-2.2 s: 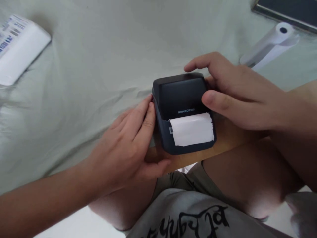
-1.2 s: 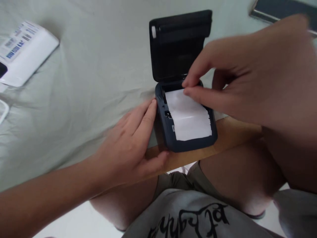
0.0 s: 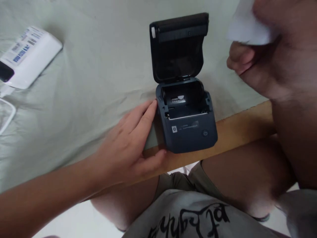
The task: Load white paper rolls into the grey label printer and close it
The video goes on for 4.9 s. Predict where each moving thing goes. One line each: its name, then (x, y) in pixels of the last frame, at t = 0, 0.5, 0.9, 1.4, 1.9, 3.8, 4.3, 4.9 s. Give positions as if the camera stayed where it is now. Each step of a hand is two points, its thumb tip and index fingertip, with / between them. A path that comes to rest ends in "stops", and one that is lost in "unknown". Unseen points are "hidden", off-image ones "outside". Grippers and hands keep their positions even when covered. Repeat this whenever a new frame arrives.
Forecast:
white paper roll with wide black core: (252, 25) (211, 63) stops
white paper roll with narrow core: (270, 43) (270, 43) (270, 43) (261, 55) hidden (192, 130) stops
left hand: (158, 144)/(163, 100) (156, 142)/(161, 101) (156, 140)/(163, 101) (153, 138)/(158, 101) (155, 141)/(162, 101) (158, 146)/(187, 146) (151, 142)/(173, 116) (154, 138)/(165, 104)
right hand: outside/(213, 29) (203, 76)/(200, 46) unknown

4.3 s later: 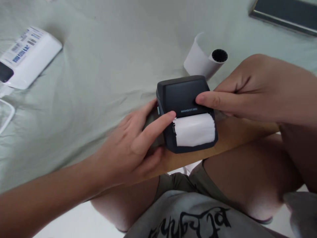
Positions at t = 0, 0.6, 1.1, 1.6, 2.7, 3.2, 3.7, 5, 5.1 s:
white paper roll with wide black core: (209, 63) (209, 63) (209, 63) (209, 63) (209, 63) (209, 63) (209, 63) (224, 83) (224, 83)
white paper roll with narrow core: (195, 130) (195, 130) (195, 130) (195, 130) (195, 130) (236, 85) (283, 32) (261, 42) (261, 42)
left hand: (152, 142)/(174, 116) (154, 138)/(165, 104) (159, 147)/(162, 106) (163, 145)/(162, 106) (170, 146)/(163, 100) (171, 148)/(165, 102) (167, 146)/(163, 102) (162, 145)/(166, 100) (162, 144)/(166, 99)
right hand: (182, 98)/(230, 100) (188, 96)/(209, 97) (204, 98)/(208, 111) (194, 90)/(200, 100) (192, 79)/(205, 74) unknown

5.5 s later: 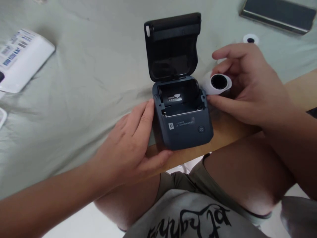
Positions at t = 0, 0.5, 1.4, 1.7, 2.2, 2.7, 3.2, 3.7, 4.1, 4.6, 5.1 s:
white paper roll with wide black core: (217, 84) (217, 85) (178, 83) (177, 88) (182, 109) (186, 112) (190, 125) stops
left hand: (162, 145)/(158, 101) (163, 146)/(159, 101) (161, 145)/(158, 99) (160, 143)/(156, 98) (163, 148)/(182, 126) (158, 147)/(185, 132) (161, 147)/(170, 109) (153, 140)/(170, 112) (153, 140)/(160, 101) (153, 141)/(161, 101) (147, 131)/(165, 104)
right hand: (203, 105)/(202, 59) (201, 105)/(195, 79) (184, 82)/(177, 90) (184, 85)/(179, 91) (210, 125)/(189, 117) unknown

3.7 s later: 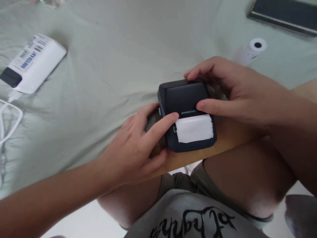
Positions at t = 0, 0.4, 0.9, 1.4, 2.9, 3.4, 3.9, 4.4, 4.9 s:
white paper roll with wide black core: (195, 128) (195, 128) (195, 128) (195, 128) hidden hidden (290, 37) stops
white paper roll with narrow core: (251, 52) (251, 52) (251, 52) (251, 52) (251, 52) (251, 52) (251, 52) (223, 79) (214, 80)
left hand: (157, 141)/(175, 115) (157, 141)/(166, 104) (157, 142)/(167, 103) (152, 132)/(170, 107) (155, 140)/(164, 105) (155, 136)/(165, 101) stops
right hand: (188, 107)/(177, 85) (191, 102)/(181, 75) (202, 105)/(182, 79) (194, 114)/(176, 75) unknown

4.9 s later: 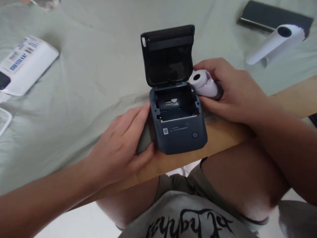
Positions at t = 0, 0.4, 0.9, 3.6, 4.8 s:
white paper roll with narrow core: (204, 83) (225, 86) (230, 86) (217, 87) (208, 109)
left hand: (146, 138)/(157, 104) (147, 138)/(157, 105) (146, 137)/(156, 105) (147, 142)/(155, 103) (149, 141)/(156, 114)
right hand: (193, 99)/(186, 71) (196, 102)/(199, 66) (201, 98)/(208, 64) (208, 102)/(203, 96) (203, 121)/(194, 111)

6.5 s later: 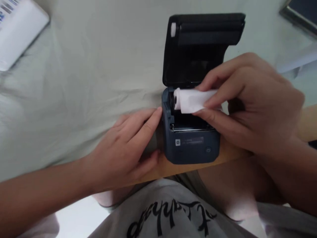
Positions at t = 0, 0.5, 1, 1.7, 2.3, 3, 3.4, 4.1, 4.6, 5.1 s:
dark grey label printer: (191, 119) (191, 119) (188, 118) (187, 123) (189, 122) (192, 119) (191, 118) (191, 118) (191, 118) (199, 116)
white paper roll with narrow core: (194, 100) (190, 124) (191, 125) (193, 143) (193, 143) (193, 143) (193, 143) (192, 114) (193, 103) (208, 98)
left hand: (152, 145)/(170, 106) (152, 147)/(181, 128) (150, 147)/(182, 144) (151, 144)/(177, 117) (152, 149)/(173, 110) (154, 146)/(170, 105) (153, 146)/(171, 107) (150, 146)/(173, 108) (152, 146)/(172, 107) (151, 147)/(171, 115)
right hand: (183, 127)/(187, 106) (196, 149)/(202, 146) unknown

